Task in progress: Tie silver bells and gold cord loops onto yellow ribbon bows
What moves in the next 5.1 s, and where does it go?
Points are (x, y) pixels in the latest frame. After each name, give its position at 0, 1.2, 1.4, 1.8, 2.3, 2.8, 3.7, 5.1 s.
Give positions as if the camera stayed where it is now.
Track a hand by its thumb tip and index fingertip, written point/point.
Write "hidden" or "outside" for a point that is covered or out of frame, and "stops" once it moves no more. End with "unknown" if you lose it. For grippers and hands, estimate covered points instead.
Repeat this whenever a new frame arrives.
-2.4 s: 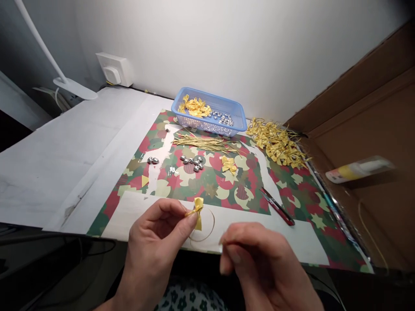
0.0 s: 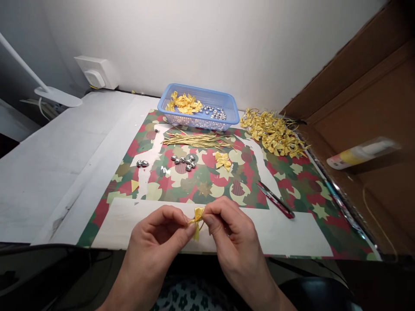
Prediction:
yellow ribbon bow with silver bell and gold loop: (197, 219) (191, 221) (191, 225) (196, 224) (193, 222) (190, 226) (191, 232) (184, 215)
left hand: (195, 220)/(187, 225) (188, 221)/(181, 223) (189, 221)/(183, 223) (191, 229)/(201, 226) (183, 228)/(197, 233) (178, 233)/(189, 235) (183, 234)/(185, 242) (168, 235)/(183, 226)
right hand: (207, 210)/(205, 226) (204, 227)/(192, 239) (204, 229)/(193, 244) (204, 223)/(199, 242) (203, 222)/(198, 239) (199, 239)/(188, 244) (195, 220)/(198, 241) (189, 219)/(185, 235)

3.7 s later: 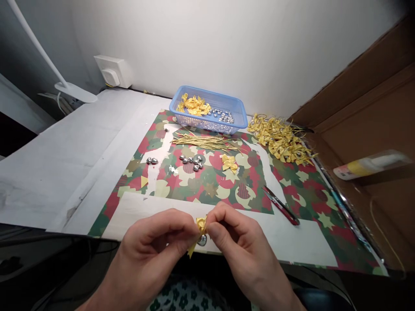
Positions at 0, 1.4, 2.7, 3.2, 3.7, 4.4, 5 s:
yellow ribbon bow with silver bell and gold loop: (201, 229) (194, 212) (188, 210) (194, 216) (201, 238) (214, 265) (219, 267)
sewing needle with yellow thread: hidden (198, 217) hidden hidden hidden hidden (227, 247)
left hand: (192, 231)/(196, 238) (177, 231)/(194, 223) (184, 213)/(193, 204) (187, 218)/(201, 212) (183, 239)/(212, 237) (200, 260)/(215, 261) (202, 276)/(222, 279)
right hand: (206, 218)/(207, 239) (200, 217)/(195, 232) unknown

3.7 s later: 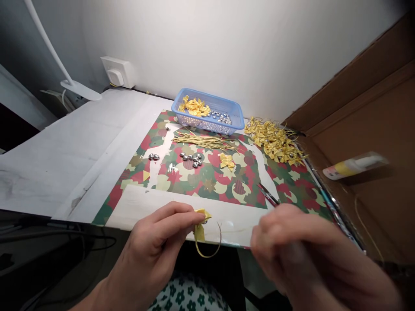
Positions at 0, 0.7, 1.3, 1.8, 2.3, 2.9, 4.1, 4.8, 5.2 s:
yellow ribbon bow with silver bell and gold loop: (201, 221) (212, 247) (216, 248) (210, 244) (210, 245) (208, 246) (205, 241) (203, 243) (202, 242)
sewing needle with yellow thread: hidden hidden (224, 231) (221, 227) (222, 232) (222, 226) (218, 225) (211, 231) hidden
left hand: (184, 223)/(211, 220) (199, 243)/(213, 242) (200, 257)/(219, 255) (198, 246)/(209, 256) (201, 259)/(210, 252) (193, 248)/(204, 257) (194, 242)/(207, 244) (192, 257)/(203, 250) (192, 246)/(202, 252)
right hand: (282, 233)/(266, 250) (223, 252)/(210, 261) (221, 248)/(221, 262) (221, 241)/(220, 259) (220, 245)/(219, 261) (222, 243)/(218, 253) (227, 247)/(208, 242) (218, 238)/(212, 250) (216, 240)/(211, 254)

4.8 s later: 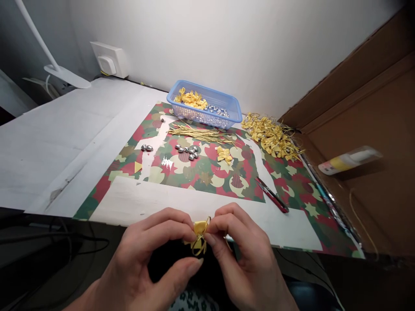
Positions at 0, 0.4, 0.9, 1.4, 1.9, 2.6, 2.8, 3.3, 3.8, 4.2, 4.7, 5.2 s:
left hand: (187, 252)/(199, 243) (187, 240)/(197, 245) (182, 237)/(191, 245) (185, 242)/(196, 251) (179, 245)/(198, 252) (189, 235)/(202, 236) (188, 231)/(205, 234) (178, 239)/(203, 239) (178, 242)/(203, 241) (177, 240)/(194, 247) (173, 233)/(190, 249) (173, 239)/(191, 250)
right hand: (215, 230)/(209, 243) (214, 232)/(207, 248) (285, 237)/(269, 232) unknown

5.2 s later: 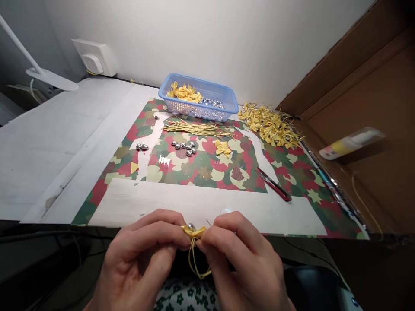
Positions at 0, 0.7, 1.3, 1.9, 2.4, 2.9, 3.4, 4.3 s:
yellow ribbon bow with silver bell and gold loop: (193, 233) (193, 236) (198, 234) (198, 227) (198, 231) (199, 232) (200, 234) (203, 234)
left hand: (174, 237)/(192, 247) (171, 239)/(190, 251) (186, 240)/(200, 239) (198, 228)/(201, 218) (199, 229)/(207, 230) (192, 237)/(199, 245) (199, 218)/(197, 248) (204, 234)/(210, 249)
right hand: (210, 239)/(200, 247) (205, 232)/(196, 242) (211, 232)/(203, 245) (209, 224)/(207, 240) (206, 225)/(206, 239) (199, 231)/(207, 236) (202, 232)/(209, 241) (203, 232)/(210, 245)

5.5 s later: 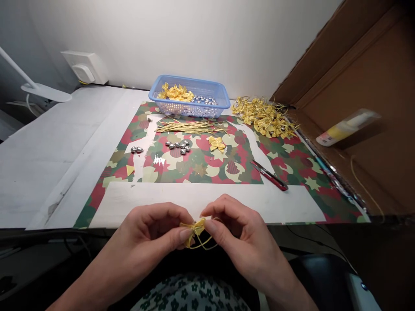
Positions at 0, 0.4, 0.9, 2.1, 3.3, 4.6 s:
yellow ribbon bow with silver bell and gold loop: (195, 228) (190, 226) (182, 225) (172, 234) (180, 239) (179, 238)
sewing needle with yellow thread: hidden (210, 213) (250, 205) hidden (310, 160) (187, 235)
left hand: (196, 225)/(196, 232) (190, 222)/(190, 213) (180, 220)/(183, 211) (171, 232)/(168, 230) (183, 234)/(176, 235) (179, 233)/(175, 229)
right hand: (204, 220)/(203, 227) (226, 208)/(215, 212) (268, 222)/(251, 214) (176, 298)/(168, 225) (297, 149)/(300, 165) (209, 243)/(192, 246)

